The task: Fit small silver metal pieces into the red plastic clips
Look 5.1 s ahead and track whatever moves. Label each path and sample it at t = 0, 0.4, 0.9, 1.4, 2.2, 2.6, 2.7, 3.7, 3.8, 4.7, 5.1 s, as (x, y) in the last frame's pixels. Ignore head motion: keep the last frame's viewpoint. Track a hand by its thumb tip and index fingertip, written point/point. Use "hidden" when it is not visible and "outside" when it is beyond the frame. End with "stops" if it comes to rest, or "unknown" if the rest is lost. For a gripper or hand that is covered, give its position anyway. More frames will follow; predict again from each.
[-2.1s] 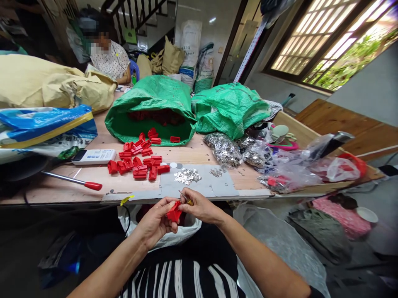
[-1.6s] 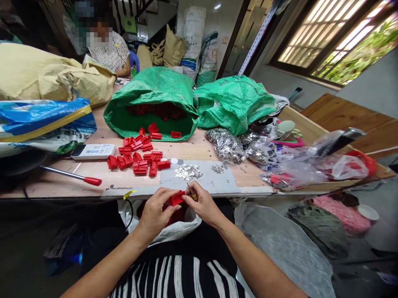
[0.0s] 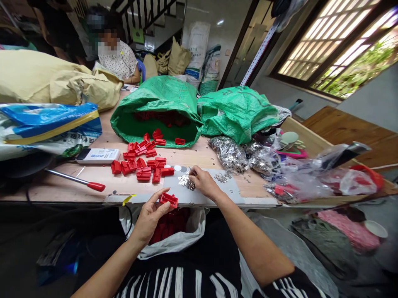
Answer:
red plastic clip: (169, 200) (172, 197) (174, 200) (174, 195) (170, 193) (170, 194) (170, 194) (176, 202) (176, 204) (166, 220) hidden
small yellow-handled pick tool: (192, 172) (191, 193) (188, 205) (188, 198) (182, 200) (181, 200) (180, 200) (186, 204) (186, 206) hidden hidden
left hand: (170, 202)/(169, 188) (172, 197)/(171, 182) (176, 200)/(175, 185) (176, 198)/(177, 183) (173, 199)/(175, 188) (174, 200)/(177, 189) (174, 200)/(177, 190) (174, 197)/(172, 200) (173, 198)/(172, 200) (168, 214)/(166, 216) (165, 220)/(164, 215)
right hand: (191, 176)/(188, 176) (182, 196)/(183, 197) (182, 208)/(180, 209) (178, 202)/(184, 200) (184, 202)/(179, 198) (183, 202)/(177, 200) (183, 202)/(177, 200) (185, 211)/(177, 196) (183, 211)/(176, 199) (177, 194)/(172, 193) (171, 181)/(168, 172)

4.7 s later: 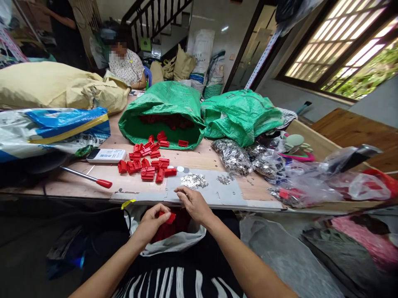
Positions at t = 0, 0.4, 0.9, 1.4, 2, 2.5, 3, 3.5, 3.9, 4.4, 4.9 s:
red plastic clip: (170, 172) (169, 172) (172, 215) (172, 215) (173, 208) (176, 213) (178, 219) (180, 218) (180, 225) (180, 209) (179, 219)
small yellow-handled pick tool: hidden hidden (179, 208) (197, 195) (216, 181) (188, 206) (186, 208) (194, 201) (193, 210) (196, 203) (194, 210)
left hand: (170, 212)/(168, 215) (167, 218)/(166, 214) (174, 205)/(179, 202) (173, 208)/(176, 203) (168, 204)/(175, 197) (173, 206)/(180, 206) (177, 209)/(182, 209) (177, 207)/(183, 200) (181, 213)/(186, 205) (183, 217)/(184, 203) (180, 227)/(183, 213)
right hand: (179, 193)/(174, 192) (173, 182)/(171, 173) (180, 211)/(172, 208) (226, 177)/(225, 178) (212, 181)/(212, 182) (186, 206)/(181, 206) (185, 210)/(178, 209) (189, 205)/(188, 205) (182, 219)/(189, 214) (185, 205)/(191, 204) (185, 220)/(185, 210)

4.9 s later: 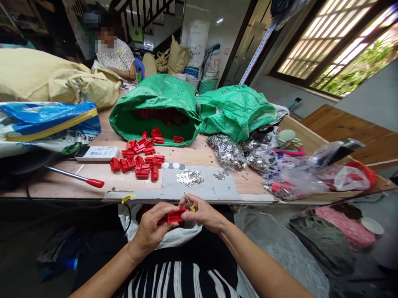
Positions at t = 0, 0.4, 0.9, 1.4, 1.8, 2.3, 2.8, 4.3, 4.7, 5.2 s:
red plastic clip: (176, 216) (165, 202) (163, 199) (164, 200) (164, 194) (167, 194) (166, 192) (167, 194) (171, 197) (170, 203)
small yellow-handled pick tool: (190, 206) (189, 182) (188, 181) (187, 181) (187, 180) (184, 197) (184, 192) (179, 195) (181, 200) (181, 202)
left hand: (177, 224)/(180, 210) (169, 208)/(167, 196) (165, 204)/(162, 194) (165, 202)/(163, 189) (164, 194)/(162, 180) (167, 194)/(167, 181) (170, 199)/(170, 187) (172, 199)/(173, 189) (169, 192)/(167, 191) (166, 197)/(171, 196)
right hand: (182, 217)/(182, 207) (179, 188)/(178, 186) (181, 175)/(179, 175) (181, 172)/(179, 172) (179, 183)/(179, 184) (174, 202)/(175, 200) (184, 193)/(177, 191) (180, 197)/(176, 195) (182, 203)/(176, 189) (180, 201)/(170, 199)

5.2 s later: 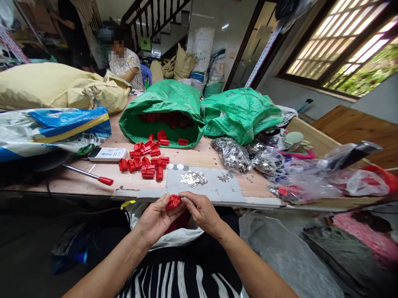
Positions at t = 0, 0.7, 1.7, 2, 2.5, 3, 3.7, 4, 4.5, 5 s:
red plastic clip: (159, 174) (159, 174) (159, 174) (160, 173) (167, 202) (172, 205) (174, 206) (173, 206) (174, 203) (173, 206)
small yellow-handled pick tool: (183, 200) (178, 198) hidden hidden (176, 204) hidden hidden hidden (216, 195) (186, 204)
left hand: (169, 196)/(174, 195) (164, 194)/(169, 192) (162, 206)/(161, 205) (162, 207)/(161, 205) (169, 202)/(167, 191) (174, 205)/(171, 196) (175, 206)/(172, 198) (175, 207)/(171, 199) (178, 208)/(174, 197) (179, 210)/(177, 199)
right hand: (182, 200)/(173, 197) (177, 202)/(168, 193) (165, 183)/(163, 179) (163, 179)/(159, 175) (172, 211)/(168, 205) (235, 184)/(233, 181) (237, 185)/(236, 185) (237, 187)/(236, 187) (209, 194)/(209, 194) (182, 206)/(179, 204)

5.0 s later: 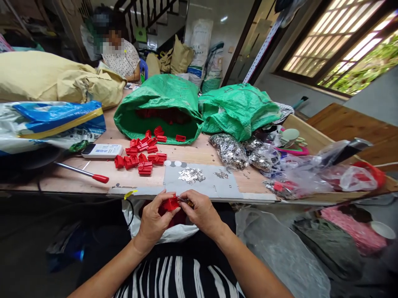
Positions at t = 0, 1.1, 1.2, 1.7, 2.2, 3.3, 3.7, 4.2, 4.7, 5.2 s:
red plastic clip: (171, 204) (173, 208) (174, 209) (172, 207) (161, 197) (164, 195) (167, 192) (169, 192) (172, 194) (170, 189)
small yellow-handled pick tool: (184, 201) (188, 201) (188, 202) (185, 199) hidden hidden (190, 186) (185, 197) (187, 197) (185, 191)
left hand: (177, 207)/(175, 196) (178, 211)/(178, 200) (178, 213)/(179, 201) (175, 211)/(171, 201) (166, 201)/(162, 193) (168, 198)/(162, 191) (170, 194)/(167, 185) (169, 192)/(169, 177) (173, 195)/(174, 180) (173, 196)/(176, 184)
right hand: (181, 203)/(177, 202) (178, 206)/(184, 203) (178, 208)/(184, 204) (180, 207)/(183, 203) (190, 177)/(189, 177) (194, 175)/(192, 176) (182, 188)/(182, 190) (179, 197)/(177, 199) (178, 202)/(177, 199) (186, 195)/(179, 189)

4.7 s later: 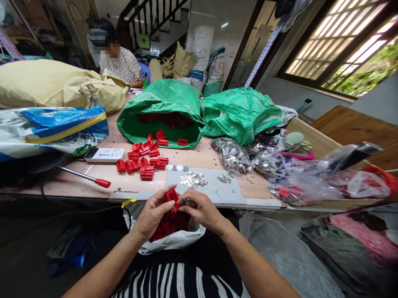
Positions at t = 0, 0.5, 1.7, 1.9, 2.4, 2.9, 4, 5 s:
small yellow-handled pick tool: (189, 203) (186, 196) hidden hidden (186, 203) (185, 203) (181, 201) (181, 202)
left hand: (174, 201)/(175, 185) (174, 201)/(177, 189) (175, 200)/(177, 192) (176, 200)/(176, 192) (172, 198)/(170, 194) (169, 199)/(174, 198) (167, 199)/(171, 198) (165, 206)/(164, 203)
right hand: (179, 208)/(178, 205) (187, 200)/(180, 194) (182, 200)/(179, 201) (182, 201)/(179, 200) (188, 207)/(181, 196) (183, 205)/(174, 201) (180, 205)/(171, 198) (185, 203)/(178, 203)

